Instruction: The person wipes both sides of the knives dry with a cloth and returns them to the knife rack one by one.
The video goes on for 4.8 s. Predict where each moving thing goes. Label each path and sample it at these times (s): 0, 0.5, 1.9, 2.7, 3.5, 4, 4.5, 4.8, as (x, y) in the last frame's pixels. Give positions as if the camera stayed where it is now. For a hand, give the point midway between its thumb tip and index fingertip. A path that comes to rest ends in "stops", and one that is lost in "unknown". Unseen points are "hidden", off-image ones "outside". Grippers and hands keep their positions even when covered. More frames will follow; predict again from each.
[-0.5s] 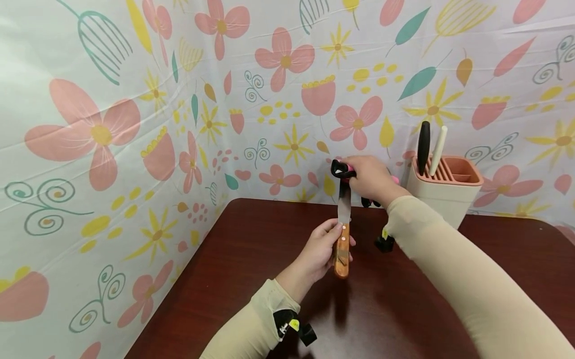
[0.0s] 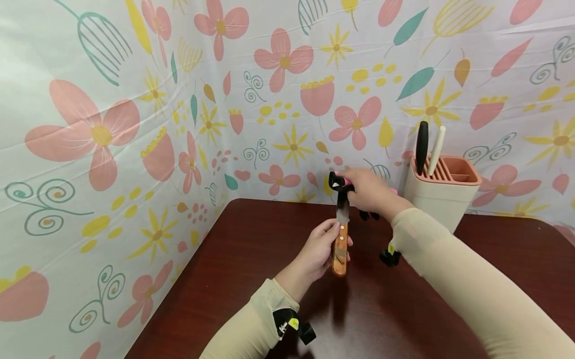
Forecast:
wooden-handled knife: (342, 225) (341, 228) (344, 226) (346, 229) (340, 232) (339, 230) (333, 212) (336, 212)
pink and black cloth: (353, 189) (351, 210) (366, 174) (355, 187) (351, 226) (354, 228) (357, 239) (361, 241)
right hand: (352, 181) (348, 201) (363, 168) (361, 178) (348, 213) (354, 214) (350, 225) (353, 229)

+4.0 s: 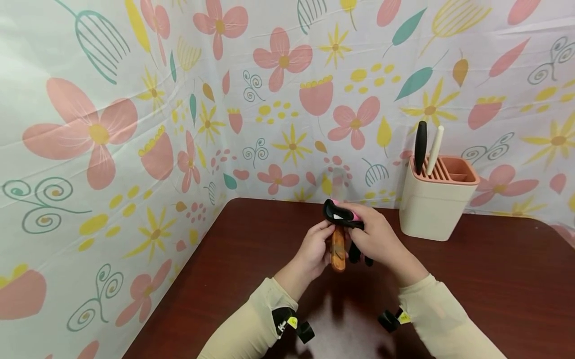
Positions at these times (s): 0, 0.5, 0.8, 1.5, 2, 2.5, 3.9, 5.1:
wooden-handled knife: (338, 229) (332, 211) (335, 211) (329, 216) (338, 223) (341, 220) stops
pink and black cloth: (352, 227) (355, 238) (359, 240) (363, 263) (376, 234) (359, 238) (361, 268) (355, 242)
right hand: (352, 213) (349, 224) (351, 229) (354, 254) (369, 222) (362, 227) (357, 263) (356, 231)

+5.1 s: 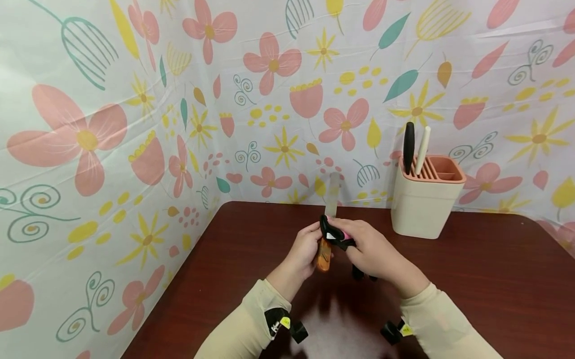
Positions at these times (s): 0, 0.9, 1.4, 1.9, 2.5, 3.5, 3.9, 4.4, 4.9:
wooden-handled knife: (329, 219) (319, 219) (318, 218) (319, 216) (323, 216) (328, 217) (330, 211) (320, 208) (335, 184)
pink and black cloth: (347, 242) (339, 260) (338, 267) (350, 269) (451, 277) (470, 282) stops
left hand: (339, 222) (327, 219) (327, 219) (331, 218) (339, 224) (333, 226) (324, 216) (310, 198) (327, 153)
right hand: (348, 231) (338, 250) (337, 258) (353, 262) (444, 266) (451, 273) (450, 273) (451, 259) (479, 191)

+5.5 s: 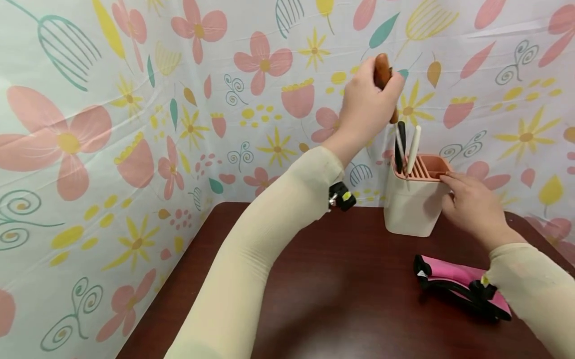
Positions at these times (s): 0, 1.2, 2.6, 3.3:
wooden-handled knife: (394, 122) (439, 112) (432, 146) (431, 145)
left hand: (401, 76) (453, 103) (450, 139) (448, 142)

